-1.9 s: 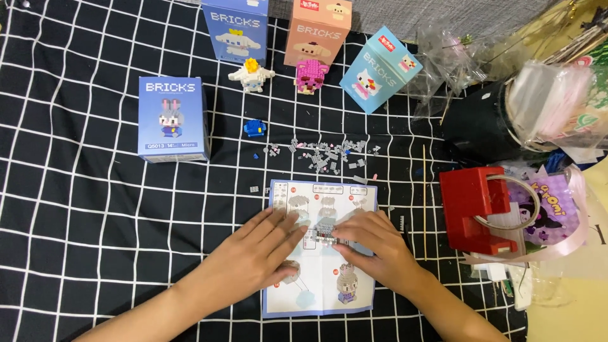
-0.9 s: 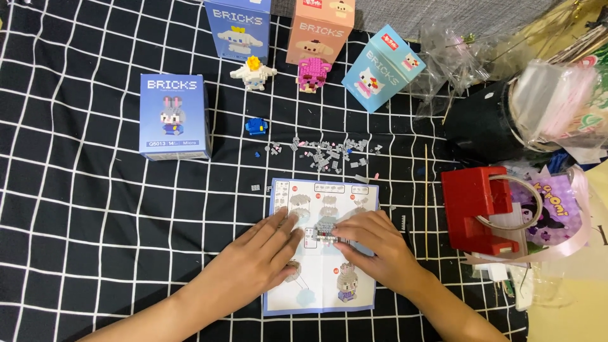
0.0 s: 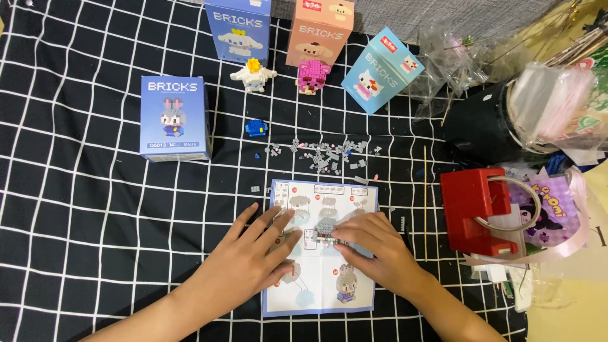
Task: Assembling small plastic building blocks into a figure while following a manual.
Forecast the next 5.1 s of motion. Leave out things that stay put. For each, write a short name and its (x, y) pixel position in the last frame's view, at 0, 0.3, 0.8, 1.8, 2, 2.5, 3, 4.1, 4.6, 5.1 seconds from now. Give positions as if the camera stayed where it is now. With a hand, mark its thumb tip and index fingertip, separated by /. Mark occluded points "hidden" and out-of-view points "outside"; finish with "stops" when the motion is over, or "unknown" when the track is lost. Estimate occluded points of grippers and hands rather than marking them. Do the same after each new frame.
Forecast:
left hand: (293, 267)/(297, 233) (293, 268)/(297, 234) (292, 269)/(297, 234) (292, 269)/(297, 234) (292, 269)/(297, 234) (289, 265)/(292, 234) (287, 261)/(285, 239) (270, 257)/(295, 238) stops
right hand: (336, 248)/(332, 238) (337, 247)/(332, 240) (337, 247)/(333, 242) (336, 249)/(336, 232) (335, 250)/(336, 231) (336, 249)/(336, 231) (336, 248)/(335, 231) (337, 249)/(336, 230) (337, 252)/(341, 228) (338, 254)/(342, 227)

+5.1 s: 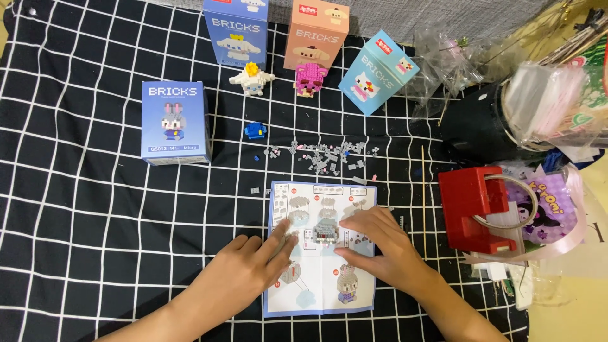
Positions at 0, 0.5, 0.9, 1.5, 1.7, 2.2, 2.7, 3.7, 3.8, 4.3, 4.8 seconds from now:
partly built grey and white brick figure head: (326, 232) (326, 232) (326, 232) (326, 232) (326, 232) (326, 232) (326, 232) (329, 242) stops
long grey brick plate: hidden (392, 209) (380, 211) (383, 213) (360, 229) (339, 238) (341, 243) (341, 236) stops
small grey brick: hidden (380, 215) hidden hidden hidden hidden hidden (383, 214) (383, 215) (366, 239) (338, 248)
left hand: (271, 261)/(292, 240) (281, 265)/(289, 243) (280, 265)/(289, 244) (267, 257)/(288, 245) (267, 256)/(287, 246) (270, 257)/(285, 247) (310, 268)/(301, 250) (323, 257)/(325, 248) (323, 258)/(324, 248) (323, 258)/(322, 248) (323, 257)/(318, 251)
right hand: (337, 253)/(341, 227) (394, 227)/(391, 206) (380, 223)/(376, 205) (379, 225)/(386, 210) (359, 236)/(362, 229) (344, 252)/(341, 240) (343, 253)/(342, 242) (389, 229)/(379, 211) (388, 229)/(379, 214) (373, 248)/(366, 235) (342, 255)/(334, 251)

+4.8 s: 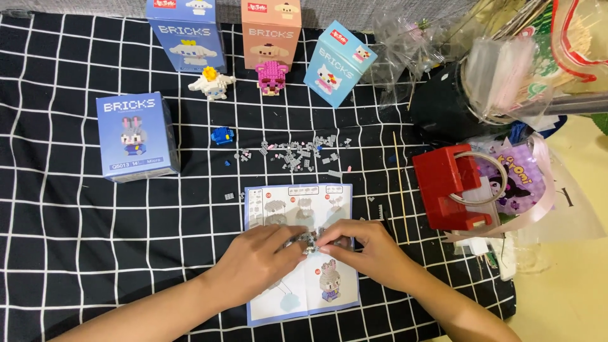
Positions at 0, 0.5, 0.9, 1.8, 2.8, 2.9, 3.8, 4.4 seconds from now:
left hand: (304, 254)/(298, 248) (306, 256)/(308, 247) (306, 255)/(305, 248) (308, 255)/(305, 248) (304, 262)/(301, 253) (303, 263)/(300, 252) (307, 259)/(306, 253) (311, 268)/(311, 268)
right hand: (322, 250)/(314, 247) (319, 248)/(312, 246) (315, 256)/(314, 251) (318, 258)/(317, 255) (315, 255)/(313, 254) (315, 257)/(317, 259) (316, 256)/(317, 255) (323, 265)/(321, 262)

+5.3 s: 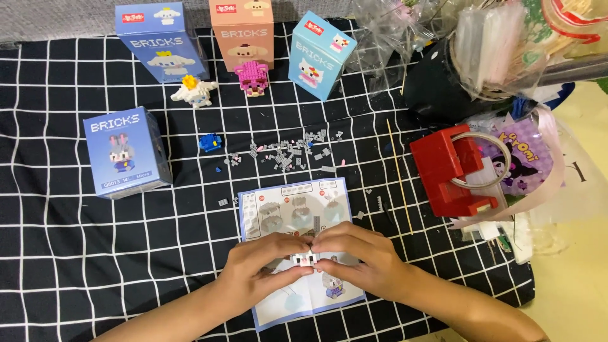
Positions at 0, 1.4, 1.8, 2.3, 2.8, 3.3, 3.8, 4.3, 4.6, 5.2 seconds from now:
partly built grey and white brick figure head: (304, 258) (304, 266) (305, 254) (304, 256) (297, 250) (290, 253) (296, 257) (295, 255) (296, 254) (301, 255)
small grey brick: hidden hidden hidden hidden hidden (309, 234) (305, 237) (308, 241) (313, 249) (316, 253)
left hand: (311, 277)/(308, 252) (306, 284)/(305, 256) (306, 277)/(307, 254) (307, 279)/(299, 252) (302, 264)/(302, 243) (298, 268)/(298, 247) (301, 274)/(290, 258) (298, 269)/(292, 253) (298, 268)/(291, 256) (311, 269)/(298, 263)
right hand: (318, 268)/(313, 251) (316, 275)/(315, 257) (314, 271)/(313, 253) (316, 258)/(321, 261) (317, 257)/(317, 242) (321, 242)/(315, 216) (318, 248)/(304, 236) (317, 252)/(307, 243) (321, 263)/(315, 256) (322, 266)/(316, 250)

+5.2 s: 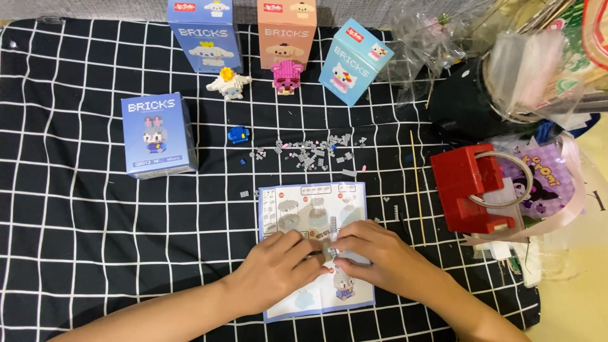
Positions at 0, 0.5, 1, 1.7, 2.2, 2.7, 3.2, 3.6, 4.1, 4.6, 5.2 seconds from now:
left hand: (328, 268)/(315, 261) (323, 266)/(312, 262) (320, 266)/(317, 262) (319, 266)/(314, 250) (316, 267)/(314, 247) (317, 265)/(315, 250) (305, 268)/(308, 261) (308, 273)/(306, 263) (306, 272)/(308, 264) (297, 265)/(303, 263) (307, 264)/(307, 257)

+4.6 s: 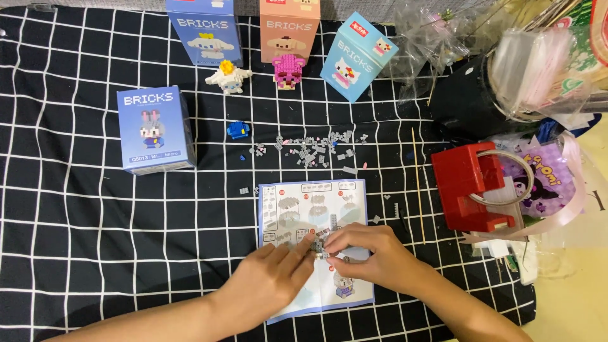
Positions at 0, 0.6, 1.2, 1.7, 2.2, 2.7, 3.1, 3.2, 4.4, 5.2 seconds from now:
left hand: (297, 262)/(304, 261) (308, 262)/(307, 255) (294, 262)/(315, 251) (298, 263)/(317, 252) (298, 265)/(321, 252) (299, 267)/(322, 251) (301, 262)/(317, 251) (298, 261)/(312, 254) (300, 261)/(307, 257) (297, 260)/(307, 256)

